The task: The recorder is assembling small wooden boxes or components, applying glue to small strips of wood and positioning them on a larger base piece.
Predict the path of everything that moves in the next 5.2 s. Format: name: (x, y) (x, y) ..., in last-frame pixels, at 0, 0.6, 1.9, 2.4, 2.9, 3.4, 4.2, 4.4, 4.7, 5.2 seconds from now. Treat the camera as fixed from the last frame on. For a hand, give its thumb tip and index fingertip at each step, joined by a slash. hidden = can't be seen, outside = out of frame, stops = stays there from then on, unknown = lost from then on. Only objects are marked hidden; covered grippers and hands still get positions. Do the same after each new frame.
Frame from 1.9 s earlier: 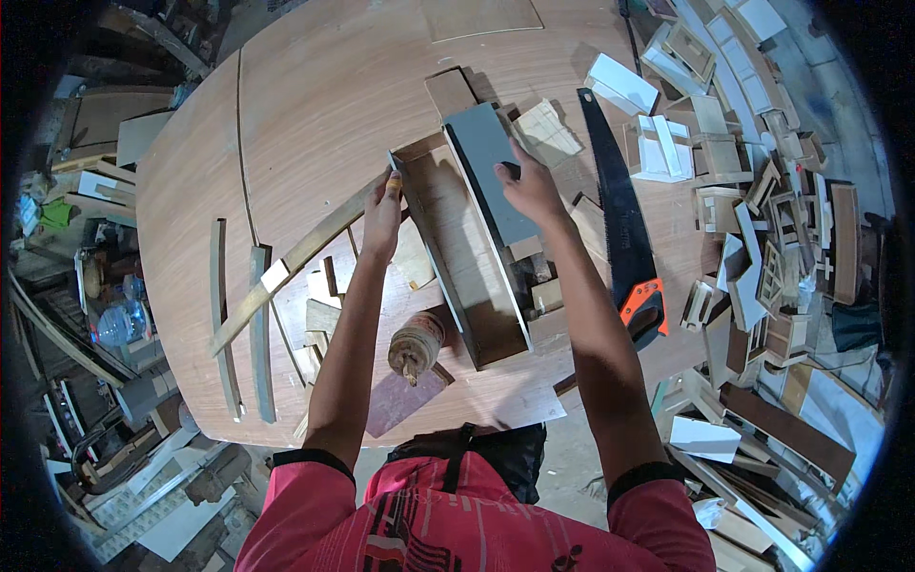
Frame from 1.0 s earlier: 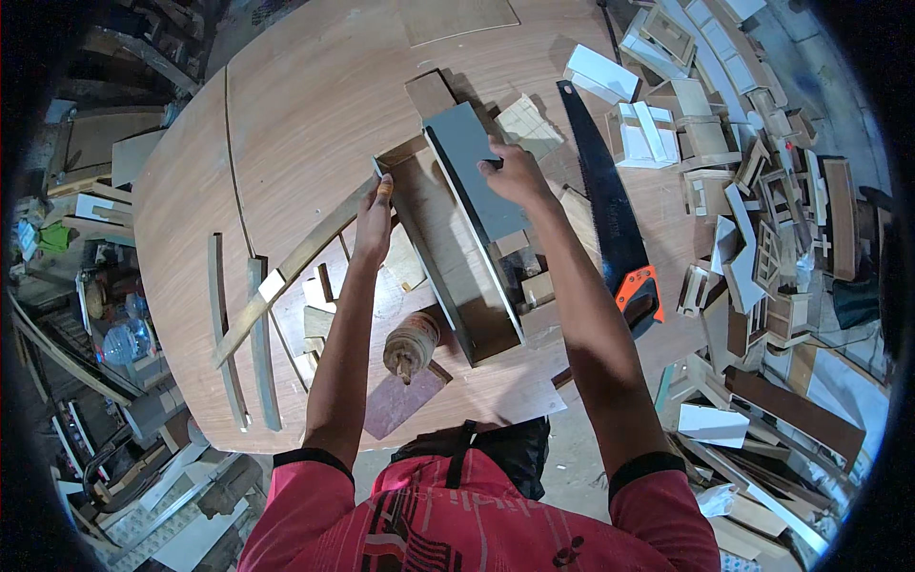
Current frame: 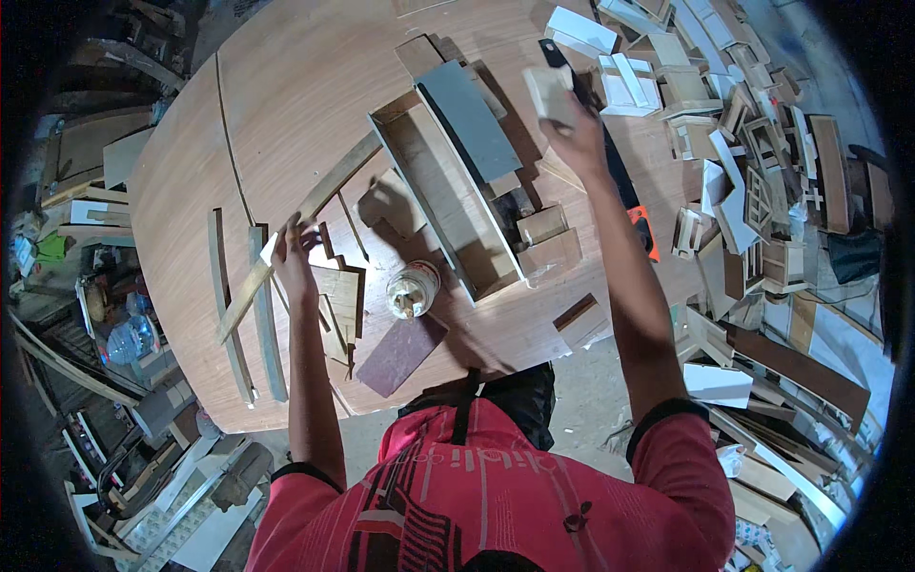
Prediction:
pale flat wooden block: (550, 94) (553, 233) (529, 87) stops
left hand: (291, 225)/(298, 213) (349, 291)/(360, 287) (380, 133)/(389, 129) (375, 137)/(385, 133) (376, 134)/(387, 128) (388, 117)/(383, 132) (375, 124)/(392, 129) (364, 132)/(379, 136) (326, 175)/(337, 170) (372, 278)/(375, 269)
right hand: (542, 120)/(561, 91) (543, 269)/(571, 227) (476, 93)/(483, 87) (474, 96)/(478, 94) (472, 94)/(480, 86) (468, 95)/(477, 90) (467, 92)/(477, 86) (483, 85)/(487, 83) (528, 111)/(521, 108) (566, 234)/(559, 226)

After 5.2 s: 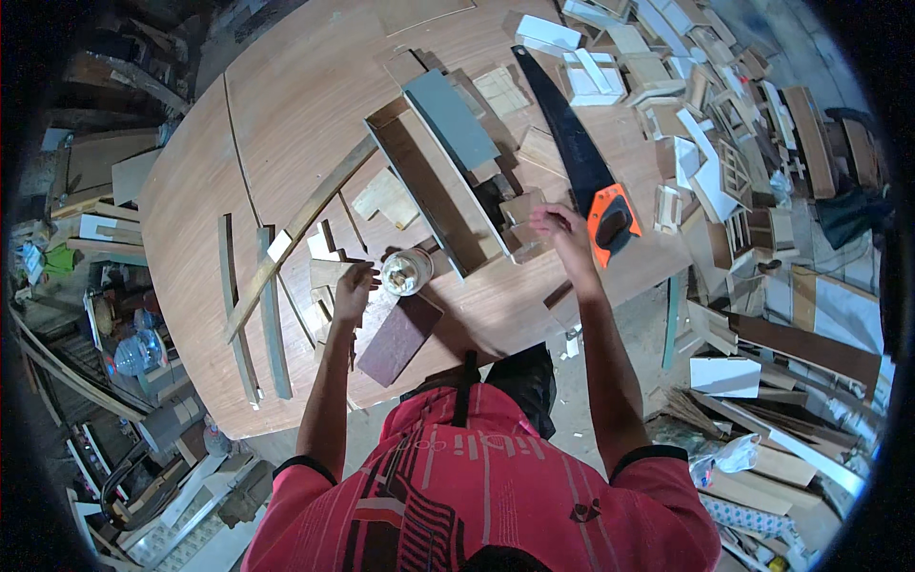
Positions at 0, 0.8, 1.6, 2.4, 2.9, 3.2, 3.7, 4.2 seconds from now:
glue-coated wooden applicator stick: (397, 277) (397, 277) (425, 288) (444, 304) (543, 292) (545, 304) (539, 299) (538, 296)
left hand: (369, 271)/(372, 264) (416, 307)/(387, 288) (440, 284)/(396, 265) (441, 285)/(400, 262) (425, 285)/(401, 269) stops
right hand: (543, 214)/(537, 208) (526, 288)/(521, 285) (440, 299)/(437, 278) (469, 299)/(475, 295) (593, 319)/(593, 303) (583, 336)/(583, 322) (576, 331)/(576, 317) (573, 328)/(574, 314)

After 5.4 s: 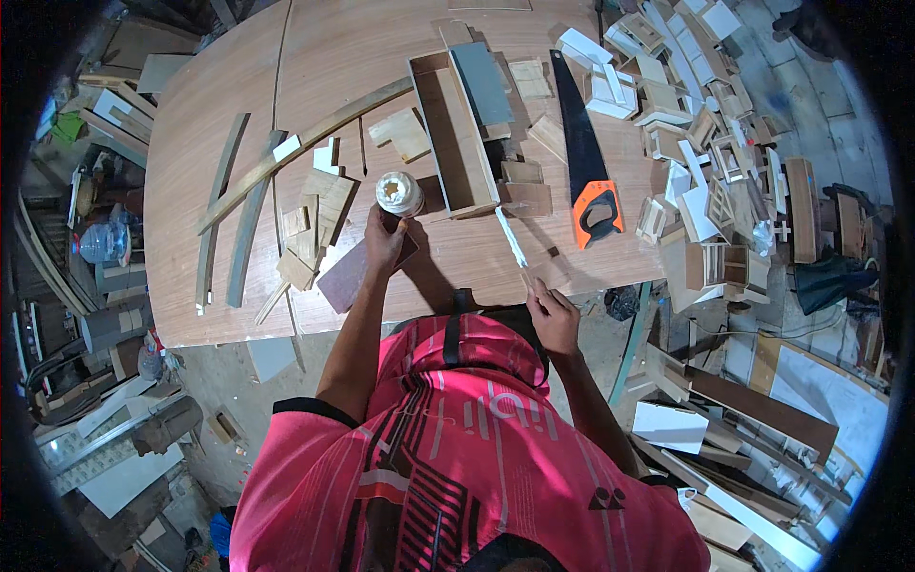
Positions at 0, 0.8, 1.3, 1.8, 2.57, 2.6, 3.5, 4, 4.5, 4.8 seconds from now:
glue-coated wooden applicator stick: (513, 243) (513, 234) (552, 234) (512, 224) (498, 229) (498, 229) (512, 206) (519, 233) (498, 192) (499, 227)
left hand: (405, 221)/(390, 202) (389, 222)/(369, 211) (461, 228)/(459, 207) (477, 219)/(476, 204) (475, 219)/(477, 206) (474, 220)/(477, 207) (603, 361)/(565, 352) (548, 304)/(552, 317) (643, 418)/(619, 429) (601, 361)/(595, 366)
right hand: (531, 294)/(536, 278) (532, 286)/(539, 269) (536, 283)/(531, 279) (519, 272)/(525, 264) (512, 275)/(518, 268) (512, 276)/(518, 269) (520, 255)/(526, 253) (518, 297)/(522, 293) (501, 240)/(506, 242) (506, 272)/(512, 268)

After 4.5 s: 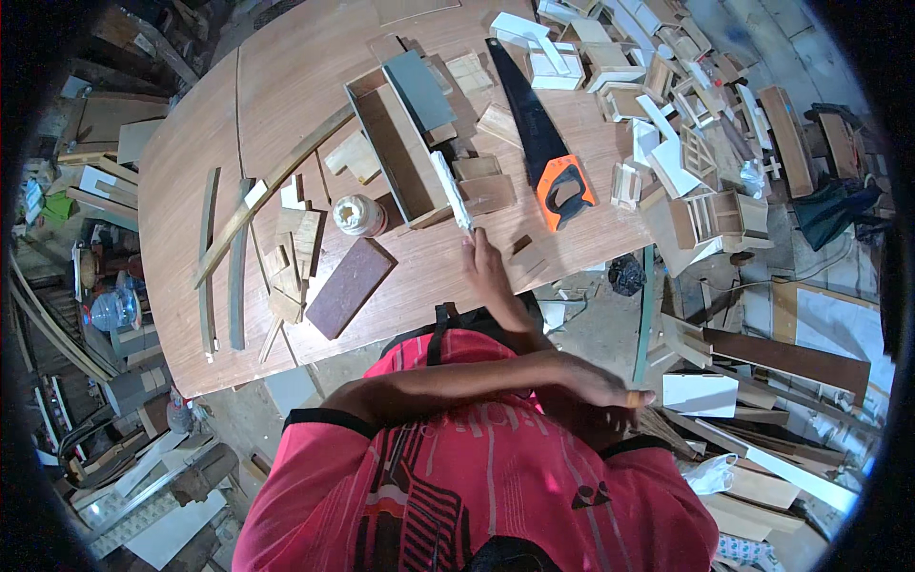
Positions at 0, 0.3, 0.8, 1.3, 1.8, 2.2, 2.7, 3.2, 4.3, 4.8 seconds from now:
glue-coated wooden applicator stick: (452, 193) (464, 227) (477, 216) (474, 201) (484, 235) (479, 223) (487, 217) (511, 195) (497, 187) (488, 221)
left hand: (641, 399)/(623, 413) (577, 345)/(579, 351) (446, 221)/(447, 204) (442, 213)/(447, 204) (442, 211)/(443, 198) (475, 273)/(475, 275) (478, 292)/(487, 292) (467, 287)/(470, 283) (490, 276)/(488, 271) (485, 281)/(485, 277)
right hand: (465, 240)/(471, 241) (480, 271)/(486, 265) (489, 260)/(496, 258) (481, 245)/(490, 244) (490, 276)/(497, 276) (474, 277)/(484, 269) (490, 287)/(498, 264) (505, 249)/(509, 243) (514, 237)/(516, 224) (514, 264)/(516, 254)

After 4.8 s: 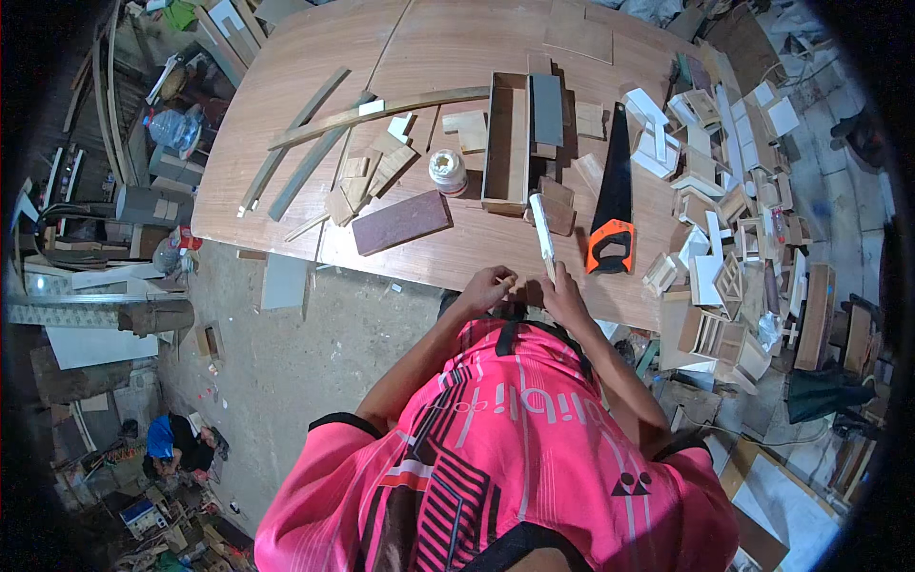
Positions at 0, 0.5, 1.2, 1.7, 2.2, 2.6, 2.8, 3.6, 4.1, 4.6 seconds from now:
glue-coated wooden applicator stick: (543, 233) (537, 226) (500, 188) (541, 228) (526, 234) (524, 249) stops
left hand: (513, 279)/(514, 278) (517, 243)/(511, 237) (709, 391)/(678, 472) (510, 226)/(511, 212) (508, 211)/(508, 205) stops
right hand: (544, 278)/(549, 271) (536, 267)/(542, 261) (493, 230)/(499, 229) (537, 270)/(544, 271) (528, 269)/(536, 272) (528, 283)/(534, 290) (525, 282)/(535, 285) stops

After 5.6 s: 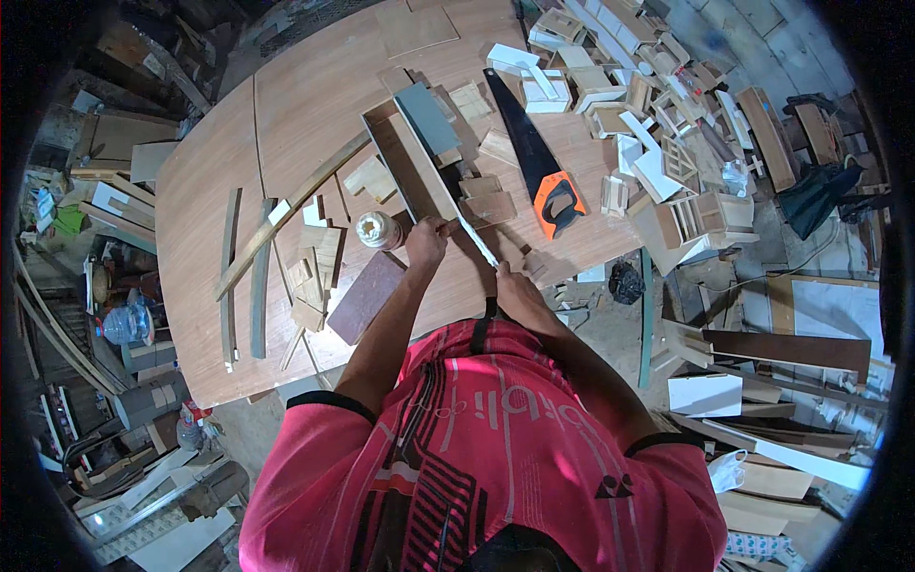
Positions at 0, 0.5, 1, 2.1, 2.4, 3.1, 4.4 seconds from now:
round glue jar: (379, 230) (379, 230) (379, 230) (376, 235) (370, 241) (356, 212) (356, 212)
glue-coated wooden applicator stick: (478, 242) (482, 250) (482, 245) (356, 221) (351, 215) (340, 202) (340, 202)
left hand: (447, 227)/(446, 224) (445, 227)/(444, 223) (439, 232)/(432, 224) (396, 256)/(370, 235) (398, 242)/(370, 216) (400, 259)/(396, 256) (451, 235)/(420, 227)
right hand: (499, 276)/(505, 272) (504, 284)/(508, 274) (508, 285)/(505, 275) (365, 203)/(383, 206) (353, 206)/(368, 189) (493, 234)/(477, 218) (454, 213)/(464, 213)

